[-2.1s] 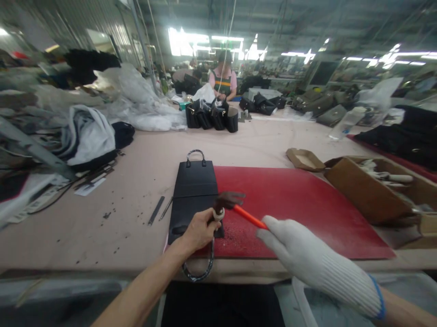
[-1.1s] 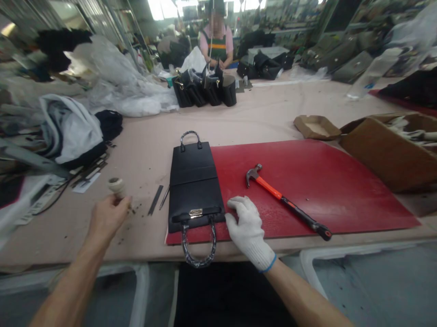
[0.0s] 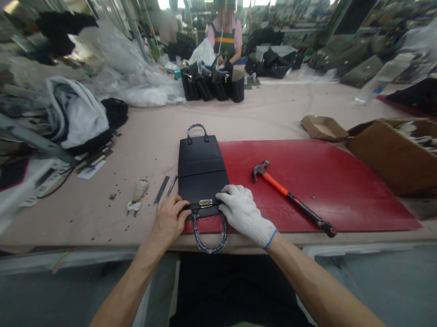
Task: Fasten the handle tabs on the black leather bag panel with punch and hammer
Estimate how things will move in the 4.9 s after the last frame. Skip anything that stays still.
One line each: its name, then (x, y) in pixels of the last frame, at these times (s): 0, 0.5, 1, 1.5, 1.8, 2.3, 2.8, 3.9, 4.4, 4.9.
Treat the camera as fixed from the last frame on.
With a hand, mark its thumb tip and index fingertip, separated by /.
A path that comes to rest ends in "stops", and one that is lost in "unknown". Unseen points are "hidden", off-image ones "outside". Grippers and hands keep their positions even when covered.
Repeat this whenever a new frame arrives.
black leather bag panel with handles: (203, 174) (203, 173) (202, 173) (203, 173) (210, 173) stops
flat dark steel chisel punch: (162, 189) (162, 189) (162, 189) (162, 189) (162, 189) (162, 189) (162, 189) (151, 184) (186, 190) (197, 200)
left hand: (187, 207)/(190, 204) (181, 210)/(193, 209) (178, 214)/(193, 215) (186, 213)/(200, 211) (193, 213)/(207, 212) (219, 230)/(228, 228) unknown
right hand: (222, 204)/(218, 197) (227, 202)/(218, 206) (233, 207)/(225, 214) (228, 212)/(219, 200) (232, 217)/(226, 201) unknown

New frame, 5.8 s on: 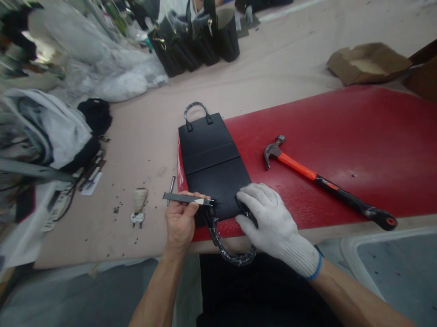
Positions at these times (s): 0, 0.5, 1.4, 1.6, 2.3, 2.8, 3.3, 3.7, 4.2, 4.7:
claw hammer with orange and black handle: (317, 179) (317, 179) (317, 179) (317, 179) (315, 179) (315, 188) (303, 211) (302, 228) (326, 211) (271, 192)
flat dark steel chisel punch: (188, 199) (187, 198) (203, 202) (205, 202) (209, 203) (211, 203) (213, 202) stops
left hand: (198, 202)/(192, 196) (197, 200)/(192, 192) (212, 204)/(213, 200) (213, 205)/(214, 200) (215, 205)/(217, 200) (217, 205)/(220, 201) (218, 205)/(220, 201) (218, 204)/(221, 201) (219, 205)/(222, 203) (220, 206)/(222, 200)
right hand: (242, 213)/(237, 196) (241, 213)/(237, 196) (242, 213)/(237, 197) (241, 213)/(237, 197) (310, 185)/(313, 169) (301, 186)/(303, 188) (287, 207)/(298, 219) (287, 222)/(292, 230) (289, 226)/(291, 227) (254, 187)/(264, 197)

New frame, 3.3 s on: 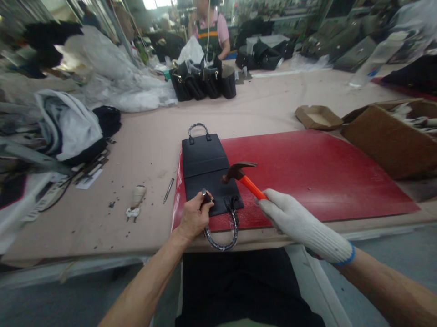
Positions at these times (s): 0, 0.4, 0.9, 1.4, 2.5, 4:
claw hammer with orange and black handle: (270, 202) (264, 202) (272, 186) (251, 191) (239, 186) (239, 186)
flat dark steel chisel punch: (208, 196) (210, 197) (209, 198) (210, 197) (192, 200) (201, 202)
left hand: (210, 202)/(212, 199) (210, 201)/(213, 199) (211, 202)/(214, 200) (211, 202)/(214, 198) (201, 201)/(201, 197) (208, 205)/(208, 202)
right hand: (260, 199)/(267, 208) (256, 196)/(259, 205) (255, 193)/(257, 199) (239, 187)/(246, 195) (230, 191)/(237, 189) (230, 191)/(236, 190)

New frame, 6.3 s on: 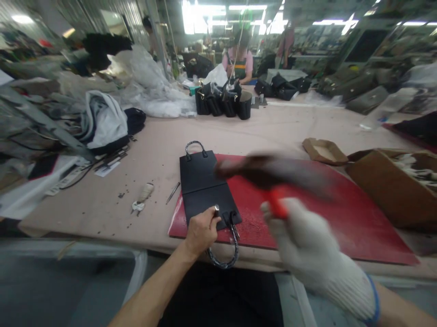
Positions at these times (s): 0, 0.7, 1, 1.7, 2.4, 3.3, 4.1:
claw hammer with orange and black handle: (283, 216) (239, 208) (241, 207) (240, 206) (242, 207) (241, 208) (267, 199)
flat dark steel chisel punch: (216, 211) (203, 201) hidden hidden (156, 195) stops
thin round steel punch: (173, 192) (173, 192) (173, 192) (174, 185) (205, 207) (208, 212) (213, 209)
left hand: (215, 216)/(219, 212) (208, 204)/(207, 203) unknown
right hand: (272, 214)/(266, 215) (229, 207)/(234, 210) (231, 206)/(235, 209) (230, 206)/(234, 209) (231, 205)/(236, 210) (230, 205)/(235, 209) (253, 194)/(258, 205)

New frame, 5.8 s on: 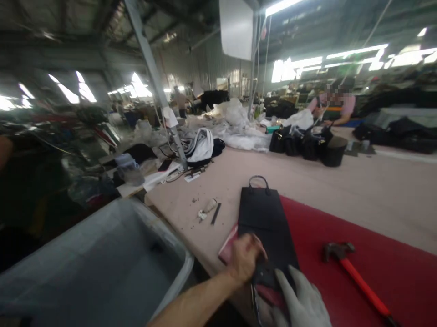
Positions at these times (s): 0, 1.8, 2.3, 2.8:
black leather bag panel with handles: (264, 233) (79, 236) hidden hidden
thin round steel punch: (259, 247) (230, 215) stops
left hand: (267, 254)/(262, 255) (9, 256)/(19, 263) unknown

